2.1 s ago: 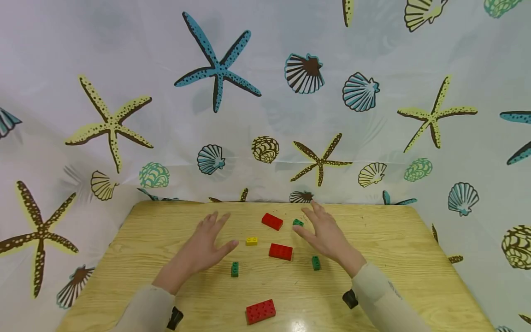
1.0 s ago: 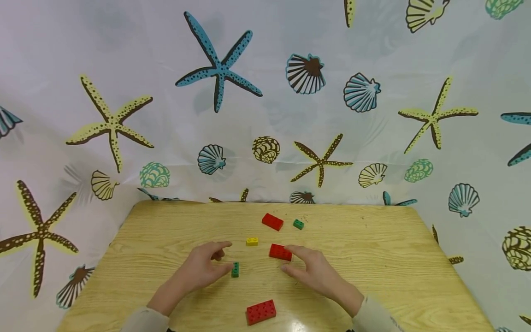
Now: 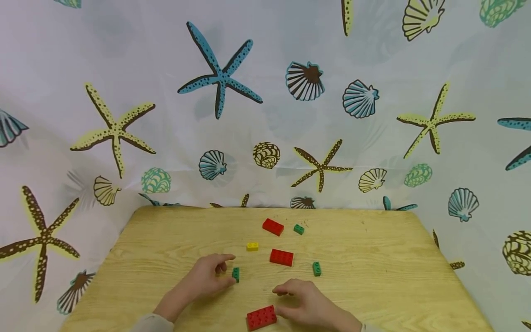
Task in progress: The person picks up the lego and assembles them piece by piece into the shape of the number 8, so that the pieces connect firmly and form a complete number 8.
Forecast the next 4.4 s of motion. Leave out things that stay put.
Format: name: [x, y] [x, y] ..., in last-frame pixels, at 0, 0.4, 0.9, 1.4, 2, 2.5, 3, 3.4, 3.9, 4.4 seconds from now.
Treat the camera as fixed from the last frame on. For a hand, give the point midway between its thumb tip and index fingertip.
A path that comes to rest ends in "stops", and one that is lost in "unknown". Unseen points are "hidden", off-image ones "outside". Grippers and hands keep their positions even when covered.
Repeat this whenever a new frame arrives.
small green lego brick: [236, 274] [236, 274] [236, 274] [236, 274] [235, 274] [236, 273] [240, 278] [241, 286] [246, 295] [247, 304]
left hand: [226, 258] [227, 259] [228, 260] [229, 262] [228, 265] [230, 266] [233, 270] [234, 277] [238, 286] [241, 295]
right hand: [260, 286] [258, 293] [258, 295] stops

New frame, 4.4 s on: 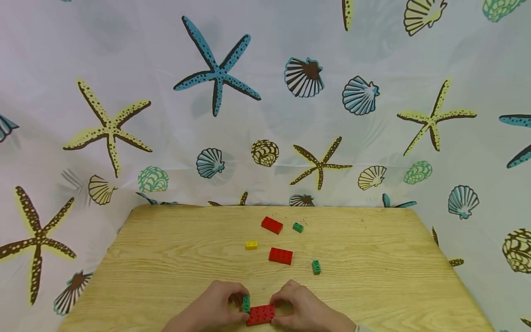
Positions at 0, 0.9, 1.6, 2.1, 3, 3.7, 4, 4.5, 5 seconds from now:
right hand: [256, 298] [256, 297] [256, 297] [256, 297] [264, 285] [286, 255] [291, 251] stops

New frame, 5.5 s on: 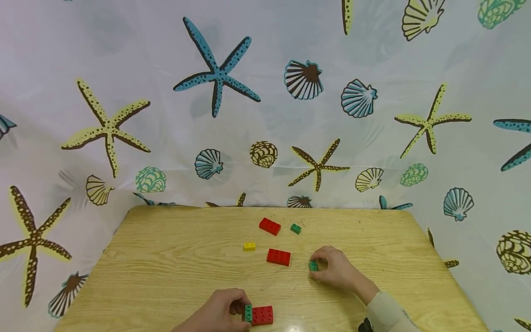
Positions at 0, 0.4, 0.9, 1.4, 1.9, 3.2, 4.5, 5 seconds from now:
small green lego brick: [313, 266] [312, 267] [307, 269] [299, 275] [292, 282] [276, 302] [271, 308] [268, 310]
right hand: [291, 257] [290, 258] [286, 261] [278, 266] [272, 273] [257, 291] [251, 295] [251, 297]

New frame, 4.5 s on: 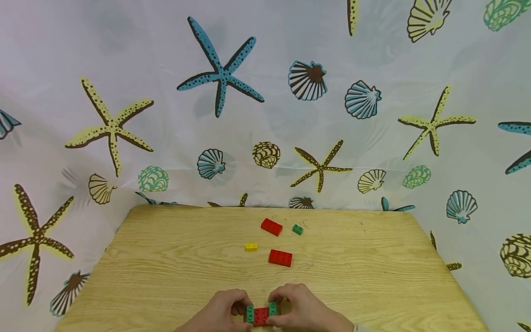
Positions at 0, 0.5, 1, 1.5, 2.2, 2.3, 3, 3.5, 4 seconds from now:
right hand: [253, 296] [253, 298] [254, 299] [255, 299] [254, 299] [254, 300] [253, 299] [255, 294] [261, 276]

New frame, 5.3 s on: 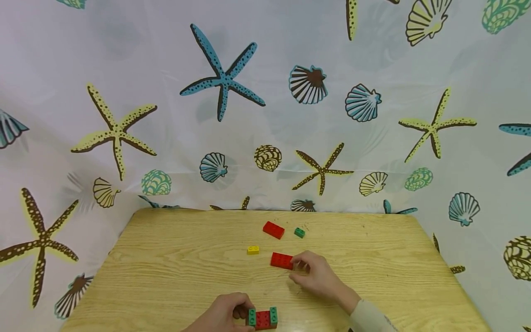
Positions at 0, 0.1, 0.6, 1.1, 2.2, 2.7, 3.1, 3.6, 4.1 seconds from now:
red lego brick: [282, 261] [282, 261] [282, 261] [283, 261] [283, 261] [283, 263] [281, 266] [279, 275] [279, 282]
right hand: [274, 259] [273, 257] [274, 252] [273, 251] [272, 253] [273, 255] [272, 257] [270, 265] [269, 271]

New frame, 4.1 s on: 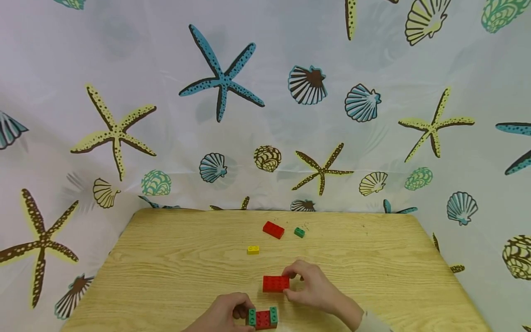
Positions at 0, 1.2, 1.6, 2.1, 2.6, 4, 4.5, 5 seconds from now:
red lego brick: [276, 284] [268, 304] [266, 307] stops
left hand: [244, 304] [248, 299] [247, 300] [249, 298] [250, 294] [248, 297] [248, 296] [239, 267]
right hand: [267, 272] [261, 289] [259, 292] stops

